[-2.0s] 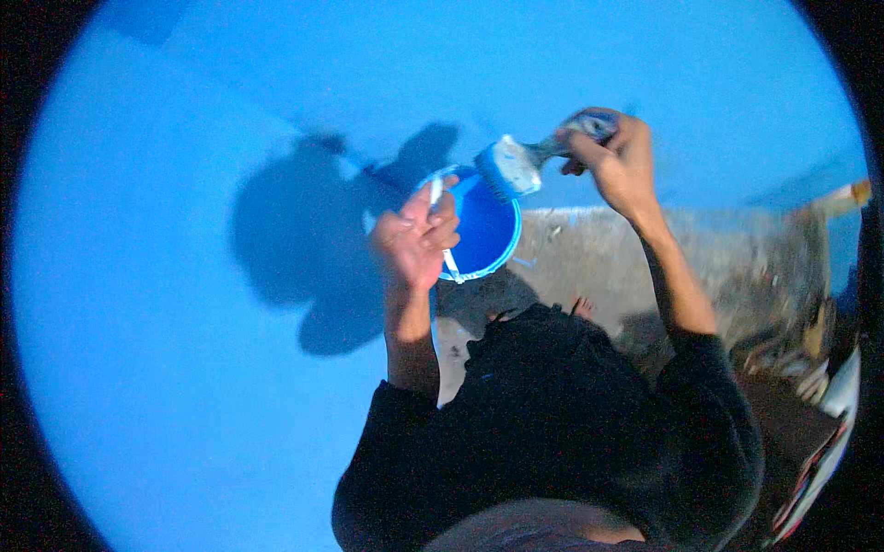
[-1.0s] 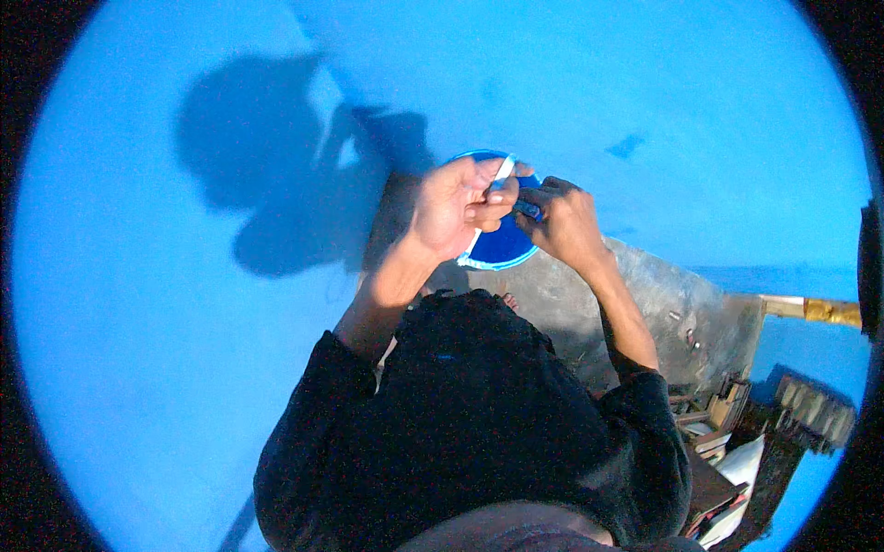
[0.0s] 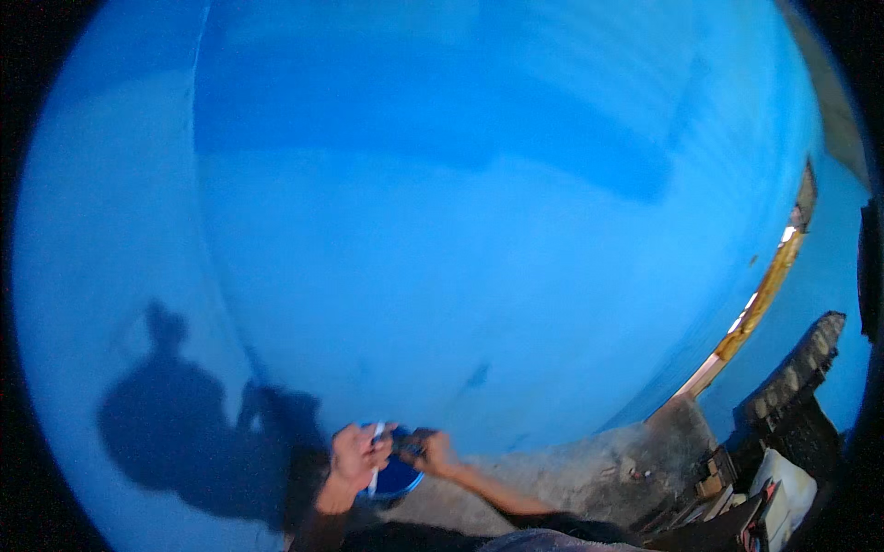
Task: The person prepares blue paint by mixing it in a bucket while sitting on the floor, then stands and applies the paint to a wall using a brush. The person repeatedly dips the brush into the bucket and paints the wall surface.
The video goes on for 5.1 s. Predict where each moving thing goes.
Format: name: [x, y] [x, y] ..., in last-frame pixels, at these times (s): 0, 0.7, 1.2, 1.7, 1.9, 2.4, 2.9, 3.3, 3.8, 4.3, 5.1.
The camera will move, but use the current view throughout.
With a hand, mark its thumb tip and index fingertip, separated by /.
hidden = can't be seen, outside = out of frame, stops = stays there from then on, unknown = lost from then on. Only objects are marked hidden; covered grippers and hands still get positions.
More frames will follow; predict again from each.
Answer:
blue paint bucket with white handle: [387, 462] [420, 463] [412, 474] [418, 464] [412, 459] [423, 460] [420, 455] [415, 463] [417, 464] [404, 469] [420, 465]
paintbrush: [406, 444] [409, 469] [406, 448] [414, 450] [413, 455] [423, 456] [424, 433] [410, 461] [512, 391] [621, 192] [518, 139]
left hand: [364, 421]/[397, 430] [380, 441]/[420, 434] [356, 427]/[400, 428] [376, 429]/[416, 429] [378, 431]/[418, 435] [388, 416]/[430, 424] [379, 408]/[421, 421] [372, 413]/[418, 426] [338, 407]/[395, 422] [339, 415]/[390, 422] [352, 414]/[401, 422]
right hand: [407, 458]/[407, 446] [414, 468]/[417, 459] [409, 457]/[415, 450] [412, 461]/[413, 447] [417, 466]/[417, 446] [429, 459]/[432, 452] [429, 443]/[431, 429] [418, 460]/[420, 454] [537, 386]/[531, 385] [646, 205]/[642, 203] [524, 149]/[533, 146]

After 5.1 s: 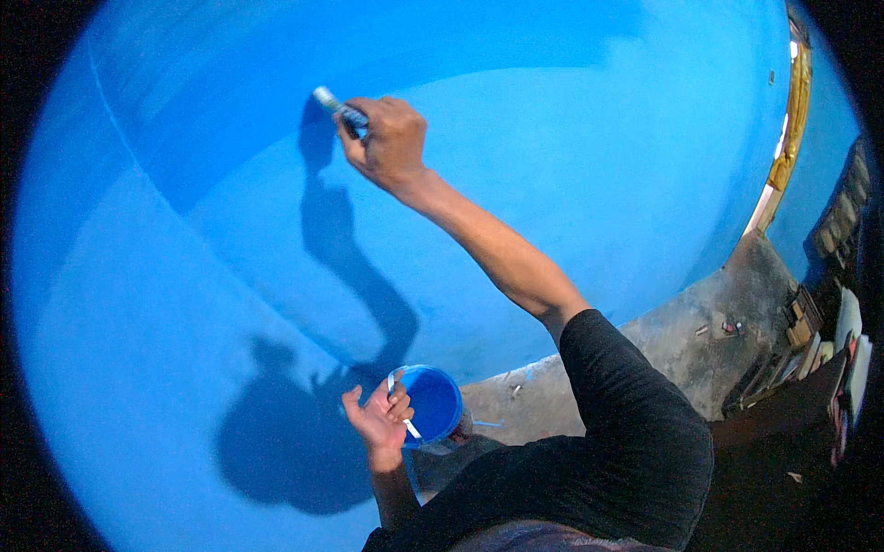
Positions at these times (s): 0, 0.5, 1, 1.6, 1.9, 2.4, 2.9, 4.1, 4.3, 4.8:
blue paint bucket with white handle: [427, 407] [426, 410] [445, 411] [459, 402] [465, 394] [465, 394] [441, 392] [425, 389] [434, 382] [420, 399]
paintbrush: [338, 110] [636, 60] [572, 47] [617, 63] [649, 64] [633, 68] [315, 155] [437, 387] [439, 387] [447, 372]
left hand: [354, 385]/[400, 375] [351, 392]/[389, 380] [362, 389]/[389, 381] [378, 385]/[409, 371] [382, 381]/[408, 369] [391, 384]/[421, 364] [391, 384]/[415, 369] [394, 377]/[416, 368] [396, 376]/[418, 366] [394, 377]/[423, 371]
right hand: [350, 113]/[357, 104] [647, 54]/[652, 58] [589, 47]/[589, 47] [620, 63]/[626, 64] [662, 65]/[659, 65] [627, 69]/[635, 70] [321, 167]/[327, 153] [447, 385]/[447, 379] [448, 386]/[449, 380] [451, 379]/[445, 370]

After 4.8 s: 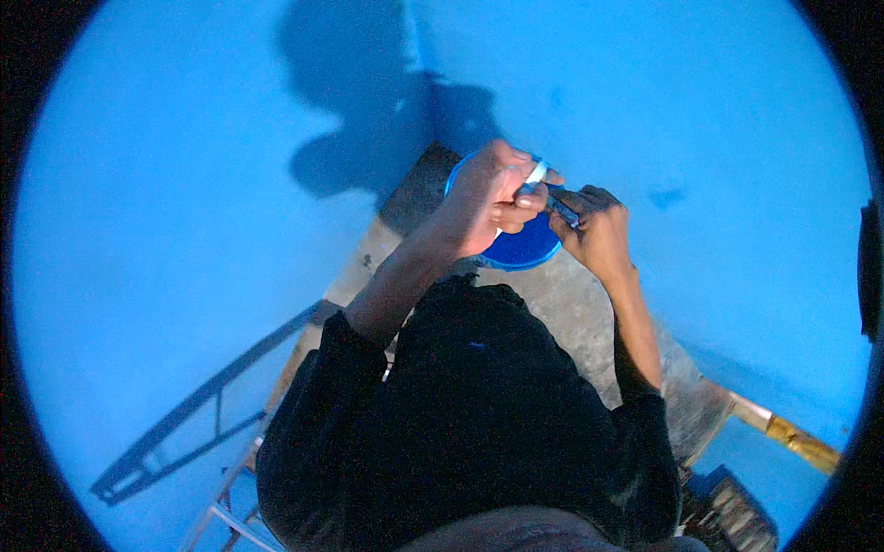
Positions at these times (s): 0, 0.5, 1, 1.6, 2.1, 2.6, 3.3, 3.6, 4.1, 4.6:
blue paint bucket with white handle: [508, 214] [506, 215] [519, 207] [497, 225] [518, 217] [545, 230] [550, 219] [545, 211] [543, 225] [568, 198]
paintbrush: [557, 204] [541, 226] [563, 221] [568, 228] [559, 218] [543, 219] [552, 205] [552, 204] [605, 233] [570, 165]
left hand: [512, 147]/[553, 184] [536, 157]/[568, 193] [533, 153]/[569, 191] [549, 162]/[571, 196] [513, 145]/[567, 190] [516, 146]/[553, 187] [523, 135]/[575, 177] [520, 128]/[580, 168] [568, 139]/[612, 187] [506, 116]/[548, 160]
right hand: [551, 217]/[556, 199] [532, 229]/[544, 210] [558, 224]/[566, 206] [543, 236]/[548, 228] [547, 223]/[550, 205] [520, 229]/[532, 216] [547, 214]/[553, 195] [531, 219]/[541, 200] [586, 235]/[588, 214] [556, 214]/[565, 187]

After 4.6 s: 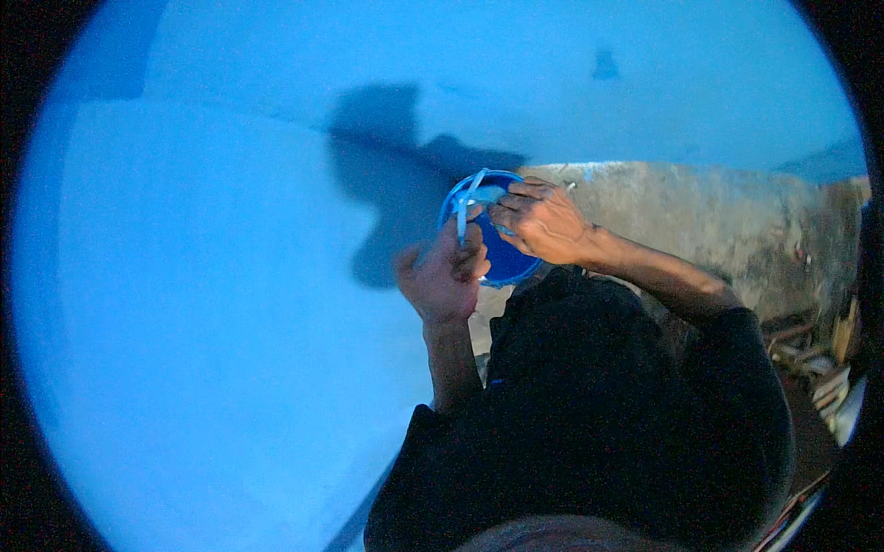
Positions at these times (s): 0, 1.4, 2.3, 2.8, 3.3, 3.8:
paintbrush: [490, 197] [504, 239] [513, 240] [519, 220] [520, 203] [512, 233]
left hand: [412, 238]/[473, 210] [412, 216]/[474, 190] [418, 213]/[492, 183] [426, 212]/[492, 187] [442, 202]/[494, 183] [429, 211]/[493, 181]
right hand: [508, 232]/[499, 212] [507, 238]/[505, 218] [523, 237]/[522, 223] [527, 230]/[527, 211] [521, 214]/[519, 200] [521, 230]/[519, 216]

